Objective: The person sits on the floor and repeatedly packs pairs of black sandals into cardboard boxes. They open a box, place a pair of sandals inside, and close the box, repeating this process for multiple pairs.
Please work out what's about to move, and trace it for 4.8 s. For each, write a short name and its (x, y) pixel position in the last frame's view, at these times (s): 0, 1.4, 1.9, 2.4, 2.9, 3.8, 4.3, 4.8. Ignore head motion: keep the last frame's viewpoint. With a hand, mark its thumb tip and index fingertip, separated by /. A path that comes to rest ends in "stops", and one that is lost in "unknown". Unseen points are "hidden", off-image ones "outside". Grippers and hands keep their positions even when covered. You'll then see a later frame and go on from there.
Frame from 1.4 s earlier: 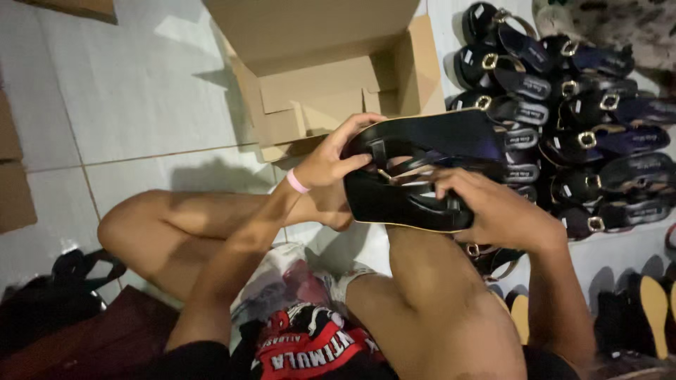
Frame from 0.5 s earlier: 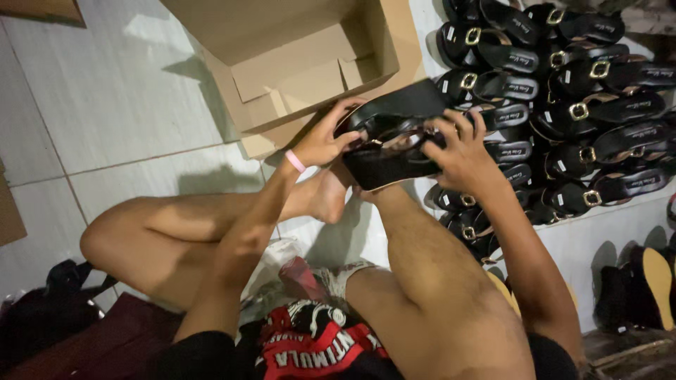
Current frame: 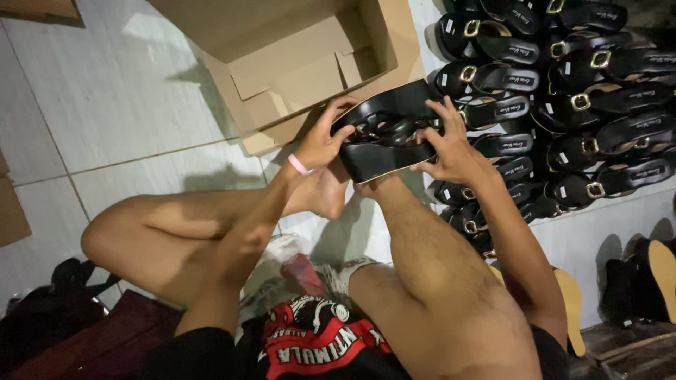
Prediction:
pair of black wedge sandals: (388, 132) (400, 139) (314, 41) (324, 62) (318, 65) (323, 79) stops
brown cardboard shoe box: (293, 59) (293, 59) (293, 59) (293, 59) (293, 59) (322, 73) (323, 70) (326, 62)
left hand: (355, 129)/(358, 100) (370, 193)/(395, 128) (293, 111)/(294, 14) (306, 125)/(290, 29) (290, 83)/(296, 35) (263, 112)/(253, 59) (286, 116)/(251, 53) (288, 110)/(255, 53)
right hand: (412, 173)/(421, 143) (432, 168)/(419, 115) (371, 77)/outside (375, 103)/(343, 4) (362, 76)/(356, 34) (397, 111)/(397, 43) (374, 104)/(397, 46) outside

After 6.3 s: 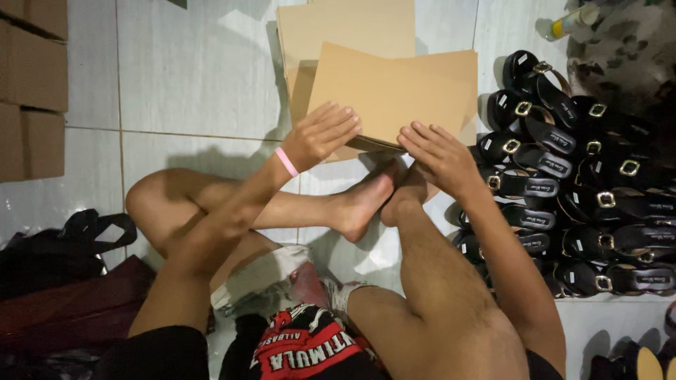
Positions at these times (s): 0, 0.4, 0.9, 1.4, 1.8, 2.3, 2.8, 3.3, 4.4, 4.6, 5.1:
brown cardboard shoe box: (389, 100) (387, 94) (235, 63) (146, 14) (157, 11) stops
brown cardboard shoe box: hidden hidden (382, 102) (382, 102) (380, 97) (393, 92) (404, 96) (401, 94) (407, 101) (401, 100) (400, 86)
left hand: (345, 134)/(359, 123) (378, 141)/(405, 89) (234, 88)/(263, 45) (174, 49)/(205, 24) (297, 84)/(309, 63) (342, 155)/(366, 156) (355, 128)/(341, 72) (349, 103)/(365, 74) (368, 91)/(364, 84) (373, 95)/(363, 73) (304, 24)/(332, 15)
right hand: (418, 159)/(401, 137) (408, 156)/(414, 129) (411, 186)/(422, 164) (405, 180)/(414, 157) (404, 183)/(411, 161) (400, 172)/(407, 149) (437, 157)/(458, 144) (427, 106)/(448, 97) (451, 106)/(475, 83) (438, 108)/(478, 72) (465, 116)/(491, 106)

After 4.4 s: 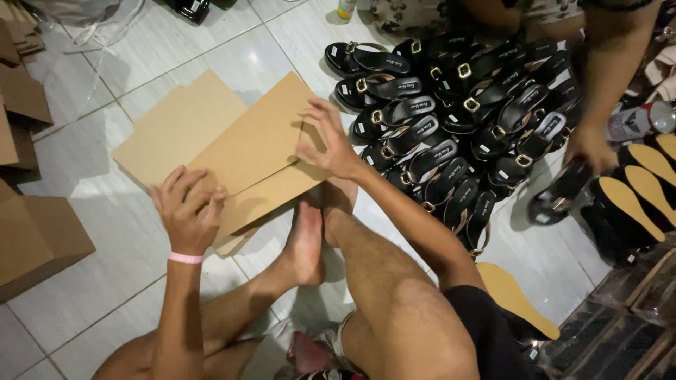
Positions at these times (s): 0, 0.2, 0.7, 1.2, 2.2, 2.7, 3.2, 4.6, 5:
brown cardboard shoe box: (259, 174) (256, 174) (240, 170) (233, 156) (205, 148) stops
pair of black wedge sandals: (375, 74) (375, 74) (375, 74) (375, 74) (395, 96) (359, 135) (376, 162) (340, 158) (344, 175)
left hand: (222, 191)/(212, 191) (230, 189)/(207, 181) (114, 194)/(138, 165) (151, 145)/(148, 142) (335, 228)/(286, 171) (305, 229)/(261, 176) (330, 185)/(318, 133) (302, 146)/(287, 117) (325, 177)/(316, 143)
right hand: (296, 150)/(298, 121) (288, 159)/(295, 111) (310, 152)/(323, 129) (312, 136)/(314, 102) (379, 147)/(385, 153) (386, 167)/(404, 176) (384, 177)/(382, 159) (388, 215)/(359, 185) (373, 193)/(357, 175)

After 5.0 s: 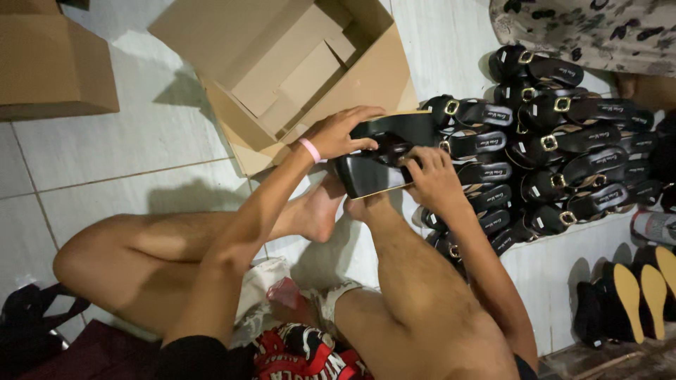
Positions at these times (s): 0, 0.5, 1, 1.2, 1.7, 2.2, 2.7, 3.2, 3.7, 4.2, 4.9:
brown cardboard shoe box: (285, 63) (285, 63) (285, 63) (285, 63) (285, 63) (342, 53) (349, 48) stops
pair of black wedge sandals: (387, 153) (385, 155) (388, 154) (384, 153) (375, 158) (376, 160) (369, 156) (385, 150) (399, 151) (349, 57) (350, 59)
left hand: (382, 149)/(389, 109) (357, 201)/(389, 124) (356, 196)/(391, 129) (355, 195)/(390, 131) (366, 166)/(374, 110) (295, 113)/(319, 89) (354, 195)/(369, 132) (355, 188)/(350, 117) (351, 196)/(363, 112) (310, 111)/outside (301, 88)/(312, 3)
right hand: (411, 184)/(406, 160) (397, 188)/(404, 161) (413, 190)/(394, 121) (403, 193)/(391, 120) (394, 194)/(376, 130) (392, 195)/(390, 144) (387, 195)/(379, 135) (414, 190)/(406, 121) (420, 187)/(439, 143) (384, 110)/(381, 31) (380, 80)/(384, 33)

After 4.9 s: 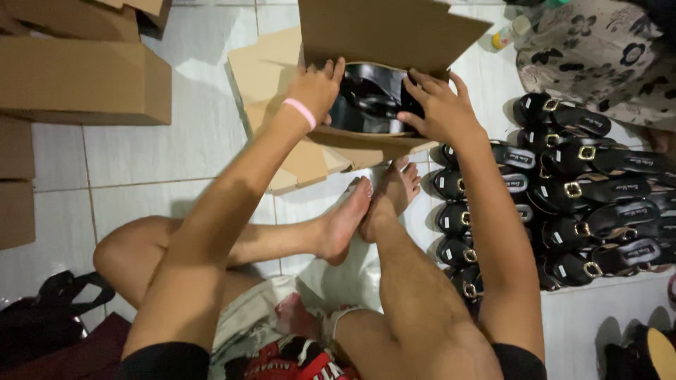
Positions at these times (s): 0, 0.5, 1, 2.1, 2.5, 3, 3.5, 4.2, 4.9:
brown cardboard shoe box: (375, 84) (373, 88) (366, 101) (358, 98) (348, 109) (354, 110) (371, 117) (244, 150) (28, 156)
left hand: (327, 121)/(344, 50) (296, 107)/(291, 60) (304, 136)/(310, 83) (320, 137)/(297, 78) (311, 136)/(288, 81) (340, 145)/(345, 136) (328, 147)/(341, 137) (269, 180)/(303, 117) (79, 148)/(104, 107)
right hand: (400, 120)/(407, 79) (435, 117)/(450, 84) (411, 148)/(424, 90) (350, 34)/(364, 14) (383, 154)/(363, 125) (395, 166)/(373, 131) (393, 162)/(379, 145) (382, 180)/(392, 165) (371, 176)/(371, 168)

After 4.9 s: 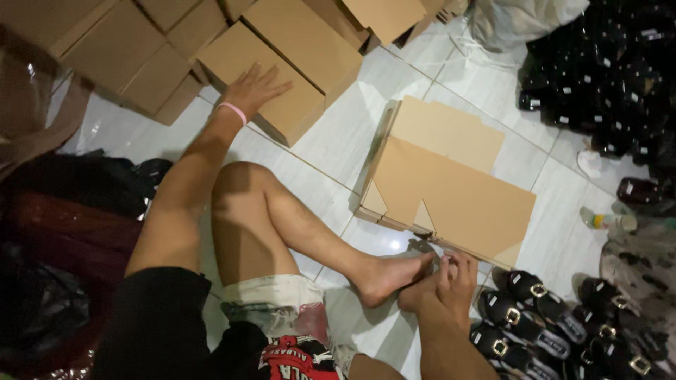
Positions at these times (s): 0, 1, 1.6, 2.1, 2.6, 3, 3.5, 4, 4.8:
brown cardboard shoe box: (261, 84) (336, 105) stops
brown cardboard shoe box: (449, 201) (436, 199) (426, 196) (434, 203) (441, 204) (443, 208) (446, 211) (449, 206) (465, 192)
left hand: (257, 92)/(298, 79) (393, 225)/(422, 240) (415, 200)/(414, 132) (417, 207)/(433, 193) (419, 192)/(430, 196) (423, 195)/(432, 199) (437, 199)/(436, 185) (402, 116)/(420, 128) (401, 236)/(404, 229)
right hand: (444, 259)/(449, 253) (430, 262)/(438, 248) (461, 242)/(477, 249) (468, 227)/(480, 223) (469, 247)/(481, 238) (473, 242)/(478, 238) (481, 232)/(516, 219) (495, 259)/(518, 272) (509, 287)/(534, 304)

